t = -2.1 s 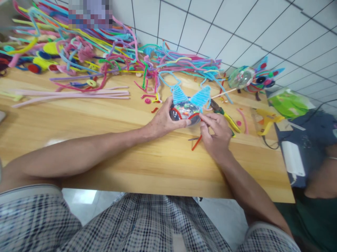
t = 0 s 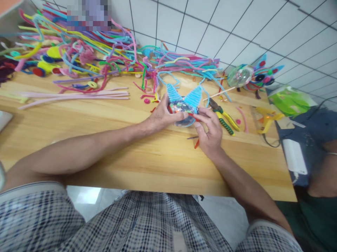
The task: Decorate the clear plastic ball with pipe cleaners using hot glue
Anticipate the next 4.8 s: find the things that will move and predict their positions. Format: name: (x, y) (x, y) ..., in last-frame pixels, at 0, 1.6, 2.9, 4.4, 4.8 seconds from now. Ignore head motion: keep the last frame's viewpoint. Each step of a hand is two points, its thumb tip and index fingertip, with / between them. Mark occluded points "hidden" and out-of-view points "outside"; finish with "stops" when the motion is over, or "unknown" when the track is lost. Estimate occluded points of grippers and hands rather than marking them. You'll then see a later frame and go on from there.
clear plastic ball with blue ears: (183, 111) (184, 111) (189, 115) (200, 124) (192, 127)
red pipe cleaner: (194, 116) (196, 124) (201, 116) (217, 120) (208, 125)
right hand: (194, 122)/(191, 116) (190, 121)/(195, 109) (199, 122)/(192, 109) (213, 121)/(200, 115) (204, 127)/(198, 120)

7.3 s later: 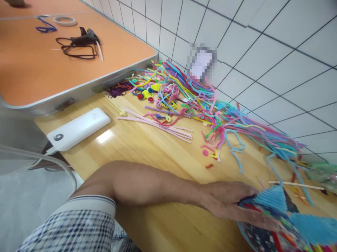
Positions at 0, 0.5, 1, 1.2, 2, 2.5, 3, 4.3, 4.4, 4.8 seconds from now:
clear plastic ball with blue ears: (276, 228) (275, 231) (263, 225) (257, 226) (255, 228) (257, 230) (256, 229) (254, 221) (253, 218) (253, 216)
red pipe cleaner: (287, 245) outside (281, 243) (280, 250) (238, 240) (280, 241) (265, 237) (271, 243) (270, 243) (270, 237)
left hand: (297, 248)/(273, 229) (293, 236)/(264, 222) (265, 184)/(262, 207) (259, 167)/(250, 199) outside/(279, 210) outside/(262, 221) outside/(255, 218) (272, 238)/(252, 204) (274, 236)/(254, 201) (275, 233)/(254, 195)

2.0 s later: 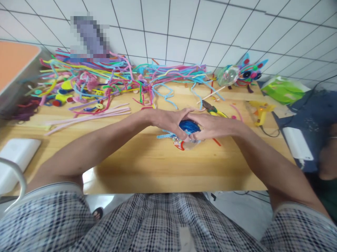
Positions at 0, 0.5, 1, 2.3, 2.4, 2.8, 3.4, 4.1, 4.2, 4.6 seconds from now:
clear plastic ball with blue ears: (187, 133) (184, 132) (184, 132) (184, 129) (184, 129) (184, 128) (184, 126) stops
red pipe cleaner: (182, 146) (197, 128) (190, 133) (191, 133) (192, 133) (193, 131) (193, 129) (193, 125) stops
left hand: (189, 144)/(198, 114) (188, 138)/(191, 127) (188, 136)/(186, 128) (188, 129)/(185, 122) (188, 128)/(186, 120) (188, 126)/(186, 117) (190, 124)/(184, 116) (189, 121)/(182, 115) stops
right hand: (187, 138)/(176, 122) (201, 128)/(195, 125) (199, 135)/(188, 134) (194, 139)/(186, 132) (194, 139)/(186, 131) (195, 136)/(190, 130) (196, 137)/(189, 127) (196, 135)/(191, 128) (195, 135)/(190, 128) (195, 136)/(189, 126)

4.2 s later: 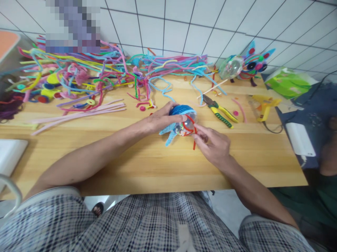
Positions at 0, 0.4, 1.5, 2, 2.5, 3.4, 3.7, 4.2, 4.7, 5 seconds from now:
clear plastic ball with blue ears: (182, 121) (182, 121) (178, 127) (177, 128) (178, 129) (189, 120) (192, 114) (192, 109) (190, 108) (190, 110)
red pipe cleaner: (192, 122) (192, 122) (187, 126) (186, 129) (188, 130) (199, 122) (201, 116) (197, 112) (194, 113) (192, 113)
left hand: (188, 117)/(181, 111) (188, 117)/(179, 111) (183, 123)/(182, 118) (183, 128)/(182, 119) (188, 108)/(187, 120) (177, 88)/(180, 105) (173, 89)/(180, 106) (179, 111)/(187, 102) (205, 122)/(184, 101) (201, 117)/(183, 103)
right hand: (195, 133)/(189, 126) (195, 133)/(188, 123) (184, 132)/(184, 116) (186, 135)/(182, 124) (186, 136)/(183, 124) (200, 121)/(200, 110) (205, 114)/(205, 106) (205, 111)/(207, 105) (198, 115)/(203, 107) (196, 115)/(201, 108)

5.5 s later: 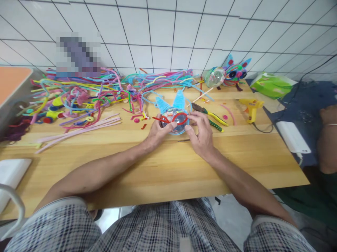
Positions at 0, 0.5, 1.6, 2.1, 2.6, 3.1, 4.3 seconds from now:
clear plastic ball with blue ears: (174, 120) (176, 122) (178, 119) (178, 124) (178, 130) (176, 136) (176, 137)
red pipe cleaner: (176, 123) (178, 124) hidden (180, 127) (185, 136) stops
right hand: (184, 127)/(184, 117) (189, 124)/(187, 116) (176, 134)/(190, 111) (171, 138)/(185, 115) (174, 143)/(181, 120) (173, 149)/(175, 127) (173, 150)/(176, 127)

